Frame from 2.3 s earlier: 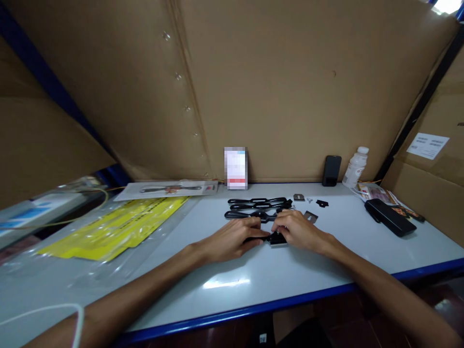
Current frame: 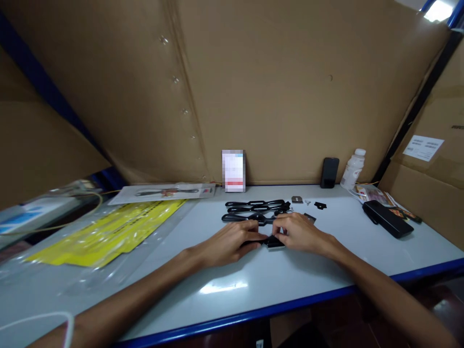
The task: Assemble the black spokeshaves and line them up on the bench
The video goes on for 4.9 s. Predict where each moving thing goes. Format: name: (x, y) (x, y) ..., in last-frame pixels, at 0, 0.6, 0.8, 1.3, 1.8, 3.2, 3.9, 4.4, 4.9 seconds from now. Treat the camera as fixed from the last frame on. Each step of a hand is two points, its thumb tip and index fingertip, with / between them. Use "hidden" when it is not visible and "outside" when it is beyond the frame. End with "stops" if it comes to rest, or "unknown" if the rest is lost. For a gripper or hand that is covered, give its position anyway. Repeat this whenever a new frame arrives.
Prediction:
right hand: (280, 234)/(273, 238) (283, 231)/(272, 241) (271, 234)/(276, 231) (285, 231)/(269, 239) (275, 235)/(284, 233) (274, 237)/(273, 240) (280, 230)/(268, 237) (275, 235)/(270, 241) (277, 230)/(283, 236)

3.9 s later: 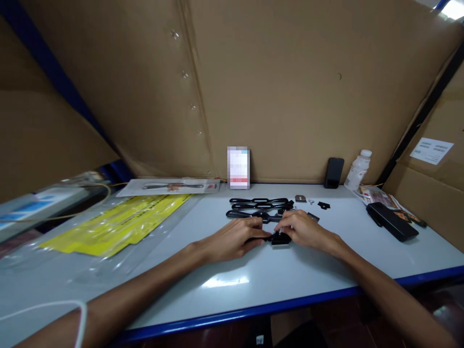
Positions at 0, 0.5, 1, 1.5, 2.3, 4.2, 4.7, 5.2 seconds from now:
right hand: (283, 228)/(272, 234) (279, 233)/(273, 238) (280, 228)/(286, 234) (280, 229)/(282, 237) (288, 226)/(289, 234) (294, 244)/(280, 230) stops

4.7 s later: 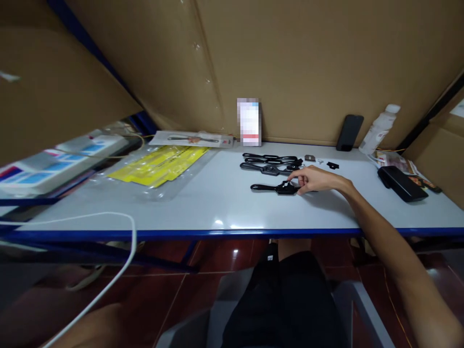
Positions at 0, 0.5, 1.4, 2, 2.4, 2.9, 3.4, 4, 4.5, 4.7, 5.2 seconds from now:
black spokeshave with cap and screw: (286, 189) (283, 190) (279, 193) stops
right hand: (297, 194)/(286, 184) (297, 194)/(284, 186) (296, 194)/(290, 196) (295, 193)/(289, 197) (291, 198)/(282, 194) (292, 197)/(290, 199) (287, 190)/(280, 186) (283, 187)/(276, 193) (285, 189)/(282, 197) (284, 184)/(279, 190) (278, 188)/(276, 189)

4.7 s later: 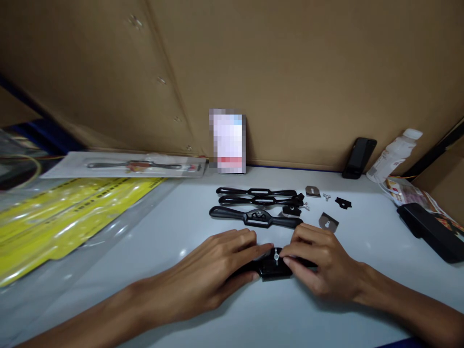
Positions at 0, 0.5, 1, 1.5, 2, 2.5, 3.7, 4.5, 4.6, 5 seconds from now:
left hand: (256, 265)/(275, 254) (262, 272)/(273, 255) (264, 273)/(261, 261) (267, 276)/(253, 271) (270, 279)/(255, 273) (269, 280)/(251, 277) (266, 274)/(249, 272) (264, 271)/(252, 272) (263, 271)/(253, 272) (261, 271)/(251, 278)
right hand: (288, 256)/(278, 262) (277, 260)/(273, 254) (284, 253)/(284, 248) (298, 269)/(295, 265) (300, 265)/(294, 264) (298, 268)/(294, 266) (288, 262)/(293, 260) (294, 268)/(276, 253) (294, 270)/(275, 254) (292, 267)/(281, 261)

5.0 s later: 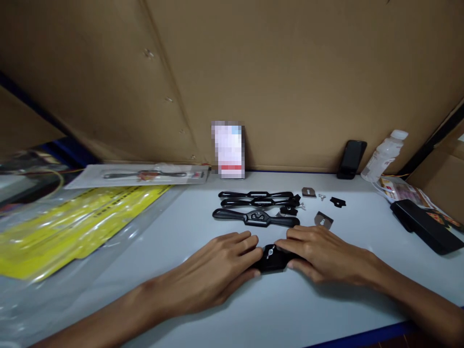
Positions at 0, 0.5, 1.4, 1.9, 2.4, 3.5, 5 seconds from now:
black spokeshave with cap and screw: (272, 259) (273, 260) (269, 265) (272, 266) (345, 186) (344, 191) (344, 191)
black spokeshave body: (257, 218) (257, 218) (257, 218) (257, 218) (257, 218) (273, 240) (282, 256)
slotted steel blade: (323, 220) (323, 220) (323, 220) (323, 220) (323, 220) (322, 222) (282, 248)
left hand: (260, 265)/(251, 273) (261, 266)/(252, 274) (263, 263)/(254, 264) (261, 265)/(258, 259) unknown
right hand: (289, 262)/(279, 257) (290, 263)/(279, 258) (269, 255)/(274, 249) (264, 268)/(270, 251) (341, 184)/(341, 183) (329, 229)/(315, 217) (278, 243)/(283, 245)

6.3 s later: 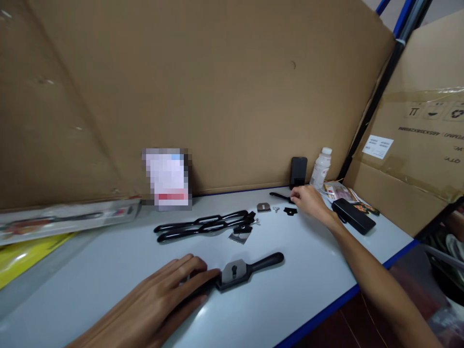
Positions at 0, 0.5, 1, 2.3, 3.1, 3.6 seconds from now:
black cap plate: (290, 211) (288, 218) (256, 252) (232, 272) stops
small silver thumbscrew: (276, 209) (276, 209) (276, 209) (276, 209) (276, 207) (268, 220)
right hand: (293, 199)/(290, 200) (288, 222)/(283, 217) (251, 254)/(248, 252) (239, 262)/(238, 268) (277, 212)/(274, 212) (274, 221)/(265, 229)

